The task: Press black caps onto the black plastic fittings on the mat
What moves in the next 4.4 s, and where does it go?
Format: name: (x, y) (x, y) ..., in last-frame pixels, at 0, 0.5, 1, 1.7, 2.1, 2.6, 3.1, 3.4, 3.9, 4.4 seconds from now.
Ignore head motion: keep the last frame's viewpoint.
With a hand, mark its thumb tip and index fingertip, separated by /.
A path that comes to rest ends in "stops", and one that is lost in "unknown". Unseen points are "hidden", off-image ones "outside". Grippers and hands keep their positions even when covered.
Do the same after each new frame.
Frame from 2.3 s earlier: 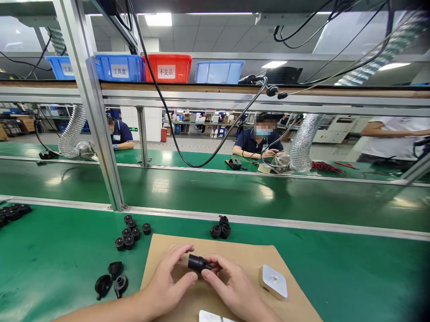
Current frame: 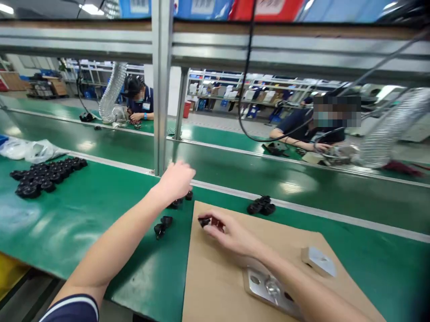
black plastic cap: (204, 221) (267, 212) (266, 215) (266, 219) (268, 220) (267, 221) (264, 222) (262, 221) (264, 225) (265, 222)
black cylindrical fitting: hidden hidden (235, 226) (251, 216) (258, 216) (254, 217) (254, 218) (253, 218) (258, 221) (256, 217)
left hand: (191, 187)/(194, 180) (191, 194)/(196, 191) (230, 231)/(229, 222) (241, 225)/(238, 212) (244, 226)/(247, 214) (243, 228)/(241, 215) (244, 228)/(240, 218) (242, 227)/(238, 217) (244, 231)/(244, 217) (236, 221)/(235, 210)
right hand: (206, 225)/(200, 219) (269, 206)/(247, 204) unknown

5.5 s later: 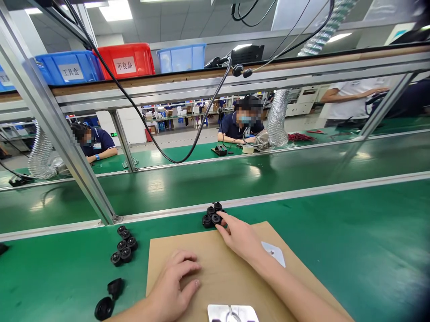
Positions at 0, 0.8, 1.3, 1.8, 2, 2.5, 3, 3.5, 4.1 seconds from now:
black plastic cap: (116, 287) (142, 273) (157, 265) (197, 265) (197, 258) (198, 253) (202, 248) (203, 257) (199, 263)
black cylindrical fitting: (122, 231) (122, 231) (122, 231) (122, 231) (122, 231) (124, 226) (183, 267) (187, 267) (186, 265)
left hand: (196, 283)/(202, 274) (109, 303)/(129, 280) (145, 276)/(151, 270) (187, 270)/(199, 257) (177, 261)/(188, 239) (132, 225)/(127, 228) (184, 272)/(187, 246) (192, 281)/(189, 266) (195, 276)/(196, 260)
right hand: (220, 224)/(216, 215) (216, 234)/(210, 224) (212, 240)/(206, 235) (191, 277)/(187, 272) (193, 269)/(188, 259) (196, 266)/(189, 245) (201, 258)/(194, 239) (206, 266)/(194, 251) (200, 272)/(193, 265)

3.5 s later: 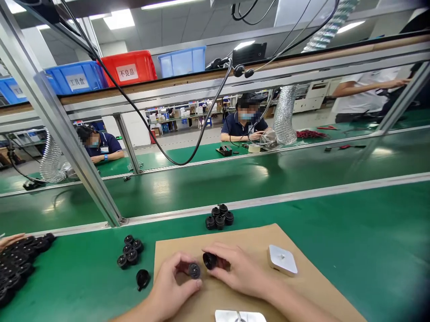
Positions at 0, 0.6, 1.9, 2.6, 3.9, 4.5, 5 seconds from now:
black plastic cap: (210, 260) (206, 266) (204, 269) (204, 272) (205, 265) (213, 247) (220, 234)
black cylindrical fitting: (193, 270) (192, 268) (191, 270) (194, 274) (194, 265) (205, 248) (217, 238)
black plastic cap: (142, 278) (142, 278) (142, 278) (142, 278) (142, 278) (142, 278) (160, 270)
left hand: (199, 284)/(196, 269) (201, 279)/(202, 263) (201, 279)/(201, 262) (204, 284)/(204, 265) (193, 272)/(193, 252) (188, 276)/(192, 248) (133, 295)/(154, 276)
right hand: (213, 270)/(200, 254) (207, 275)/(199, 268) (207, 277)/(199, 268) (205, 275)/(210, 277) (206, 272)/(213, 275) (214, 254)/(215, 251) (223, 237)/(223, 233)

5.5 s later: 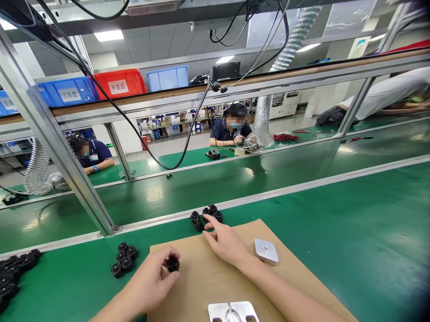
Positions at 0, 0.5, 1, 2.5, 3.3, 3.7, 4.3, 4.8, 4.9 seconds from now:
black plastic cap: (196, 217) (196, 217) (196, 217) (193, 218) (183, 220) stops
black cylindrical fitting: (199, 224) (199, 224) (199, 224) (198, 227) (184, 225) stops
black plastic cap: (172, 263) (195, 268) (205, 257) (211, 247) (212, 256) (204, 249) (202, 246) (200, 253) (200, 254)
black cylindrical fitting: (132, 253) (132, 253) (132, 253) (132, 253) hidden hidden (192, 270) (189, 262) (188, 261)
left hand: (173, 273)/(178, 263) (195, 274)/(191, 249) (181, 237)/(180, 226) (196, 230)/(191, 217) (150, 247)/(155, 236) (127, 255)/(136, 250) (200, 285)/(197, 262) (200, 273)/(197, 256) (198, 270)/(197, 252)
right hand: (208, 232)/(203, 219) (195, 279)/(183, 266) (198, 256)/(194, 258) (203, 252)/(203, 249) (212, 263)/(202, 251) (201, 245)/(198, 241) (205, 245)/(199, 239) (206, 257)/(196, 250) (207, 260)/(196, 252)

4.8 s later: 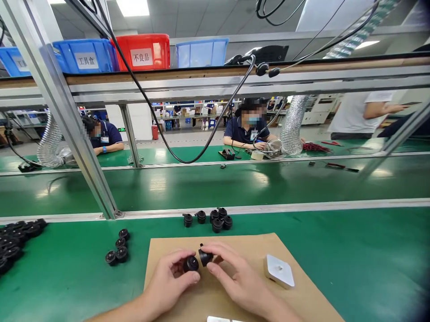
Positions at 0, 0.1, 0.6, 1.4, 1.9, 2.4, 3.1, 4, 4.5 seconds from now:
black plastic cap: (205, 257) (205, 259) (203, 261) (200, 262) (201, 265) (204, 268) (202, 266) (192, 273) (200, 270)
black cylindrical fitting: (191, 264) (190, 262) (191, 261) (190, 262) (190, 265) (192, 267) (191, 265) (185, 252) (186, 252)
left hand: (200, 277)/(199, 258) (199, 273)/(200, 254) (198, 270)/(198, 251) (198, 272)/(195, 253) (199, 274)/(197, 257) (201, 278)/(200, 261) (198, 276)/(198, 260) (191, 258)/(188, 246) (191, 258)/(188, 245)
right hand: (211, 263)/(200, 253) (211, 265)/(200, 255) (210, 267)/(199, 256) (208, 270)/(196, 260) (209, 269)/(196, 263) (208, 276)/(198, 265) (209, 272)/(199, 266) (202, 274)/(201, 258) (205, 283)/(201, 269)

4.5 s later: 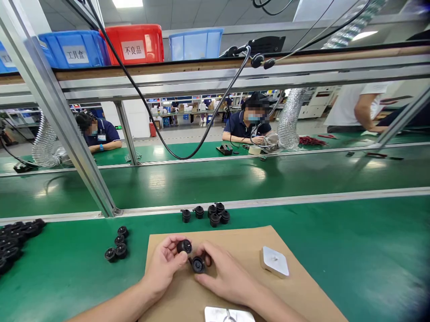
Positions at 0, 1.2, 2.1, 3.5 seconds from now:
black plastic cap: (198, 264) (200, 257) (200, 261) (201, 254)
black cylindrical fitting: (184, 247) (188, 257) (188, 257) (191, 252)
left hand: (189, 253)/(186, 240) (196, 266)/(192, 250) (196, 265)/(193, 251) (187, 251)/(189, 242)
right hand: (203, 275)/(200, 262) (204, 262)/(193, 249) (209, 262)/(197, 258) (205, 263)/(198, 251)

